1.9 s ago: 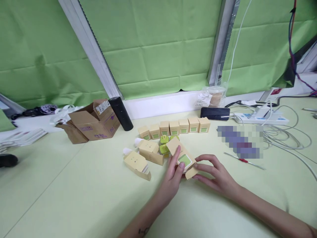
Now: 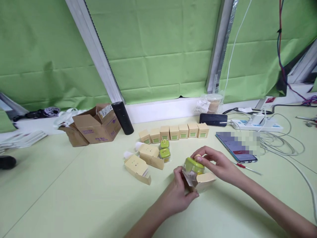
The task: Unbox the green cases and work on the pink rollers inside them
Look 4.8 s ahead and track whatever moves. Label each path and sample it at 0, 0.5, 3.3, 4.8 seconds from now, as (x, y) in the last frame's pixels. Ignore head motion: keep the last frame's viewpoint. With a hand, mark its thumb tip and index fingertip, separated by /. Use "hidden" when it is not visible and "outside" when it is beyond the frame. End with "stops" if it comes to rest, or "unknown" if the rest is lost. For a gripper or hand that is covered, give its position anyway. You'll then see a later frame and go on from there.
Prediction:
tan carton with green label: (200, 180) (201, 182) (134, 139) (134, 139)
tan carton with green label: (137, 168) (137, 168) (138, 170) (182, 168)
green-lidded clear case: (193, 169) (200, 178) hidden hidden
left hand: (196, 195)/(187, 174) (197, 196)/(192, 169) (140, 164)/(136, 159) (179, 164)/(175, 152)
right hand: (197, 158)/(197, 162) (201, 179)/(197, 180) (193, 163)/(190, 167) (199, 186)/(190, 181)

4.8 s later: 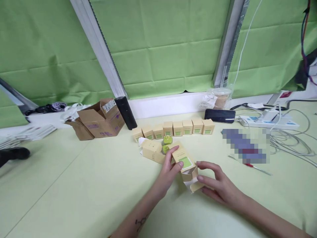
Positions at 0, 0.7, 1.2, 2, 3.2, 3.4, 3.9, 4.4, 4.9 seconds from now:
tan carton with green label: (185, 165) (186, 165) (186, 166) (202, 185) (203, 184) (204, 184) (201, 180) (201, 183) (164, 171)
left hand: (182, 161)/(178, 149) (187, 166)/(182, 151) (190, 171)/(184, 152) (199, 204)/(196, 174) (203, 205)/(200, 173) (205, 208)/(202, 174) (203, 200)/(192, 164) (203, 200)/(196, 168) (162, 175)/(158, 162)
right hand: (203, 184)/(193, 178) (202, 181)/(192, 179) (200, 179)/(194, 174) (167, 149)/(168, 148) (212, 177)/(207, 185) (204, 176)/(205, 171) (201, 164)/(195, 168) (196, 169)/(193, 169) (195, 159)/(189, 161)

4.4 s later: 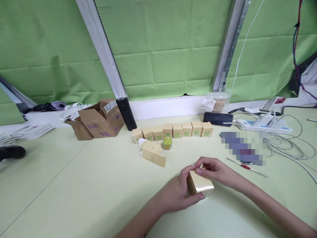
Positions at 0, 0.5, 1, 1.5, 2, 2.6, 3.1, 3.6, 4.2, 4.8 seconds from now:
tan carton with green label: (200, 183) (164, 172) (126, 141) stops
tan carton with green label: (153, 153) (153, 153) (153, 153) (159, 159) (188, 154) (186, 164) (183, 164) (185, 162) (187, 166) (189, 167)
left hand: (202, 200)/(196, 168) (162, 175)/(158, 162) (129, 141)/(118, 136) (148, 160)/(154, 164) (185, 155)/(183, 147) (182, 159)/(189, 159) (181, 160)/(194, 166) (185, 165)/(190, 162) (186, 165)/(192, 167) (197, 183)/(189, 166)
right hand: (196, 170)/(192, 169) (194, 160)/(189, 162) (187, 167)/(185, 171) (167, 174)/(164, 174) (207, 176)/(200, 164) (194, 195)/(195, 179) (193, 196)/(186, 187) (198, 184)/(189, 176) (200, 184)/(195, 182) (208, 181)/(200, 175)

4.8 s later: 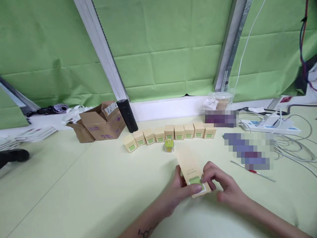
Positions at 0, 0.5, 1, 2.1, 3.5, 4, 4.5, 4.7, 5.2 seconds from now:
tan carton with green label: (193, 175) (203, 189) (203, 187) (203, 187) (205, 188) (206, 189) (203, 186) (201, 183) (202, 186)
green-lidded clear case: (169, 145) (169, 145) (188, 162) (192, 151) (202, 175) hidden hidden hidden hidden
left hand: (201, 189)/(192, 170) (199, 204)/(194, 180) (203, 204)/(194, 176) (202, 206)/(194, 180) (204, 206)/(193, 177) (205, 208)/(201, 169) (205, 208)/(190, 161) (204, 203)/(183, 159) (203, 206)/(192, 162)
right hand: (213, 187)/(204, 180) (167, 145)/(169, 143) (197, 151)/(197, 158) (195, 142)/(195, 147) (204, 167)/(204, 172) (209, 182)/(202, 182) (211, 177)/(204, 182) (204, 179)/(195, 171) (202, 181)/(194, 181)

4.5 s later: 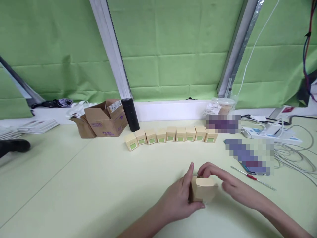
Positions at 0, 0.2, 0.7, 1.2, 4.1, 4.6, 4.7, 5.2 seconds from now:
tan carton with green label: (204, 189) (202, 186) (203, 189) (202, 189) (172, 142) stops
tan carton with green label: (201, 134) (201, 134) (201, 134) (201, 134) (200, 131) (198, 164) (193, 171) (181, 173)
tan carton with green label: (212, 136) (212, 136) (212, 136) (212, 136) (212, 130) (212, 159) (212, 170) (213, 155)
left hand: (204, 212)/(190, 163) (203, 208)/(184, 161) (202, 210)/(193, 164) (201, 209)/(192, 163) unknown
right hand: (213, 180)/(205, 185) (205, 181)/(196, 173) (203, 184)/(194, 183) (199, 174)/(192, 176) (197, 135)/(198, 124) (199, 174)/(193, 157) (195, 188)/(188, 159) (207, 165)/(205, 147)

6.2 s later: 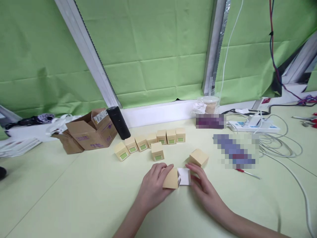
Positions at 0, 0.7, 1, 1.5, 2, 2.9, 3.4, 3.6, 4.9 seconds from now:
tan carton with green label: (173, 178) (179, 180) (157, 164) (169, 171) (174, 175) (179, 177) (176, 176) (177, 176) (163, 164)
green-lidded clear case: hidden hidden (191, 179) (189, 195) stops
left hand: (171, 184)/(173, 167) (177, 185)/(187, 183) (161, 170)/(153, 155) (163, 165)/(172, 159) (171, 176)/(169, 159) (181, 185)/(172, 166) (175, 181)/(168, 165) (175, 180)/(170, 165) (165, 169)/(158, 159)
right hand: (193, 180)/(186, 167) (183, 184)/(183, 187) (197, 170)/(196, 176) (189, 188)/(187, 167) (191, 187)/(191, 167) (197, 185)/(193, 166) (198, 181)/(195, 167) (194, 182)/(194, 169) (183, 191)/(177, 171)

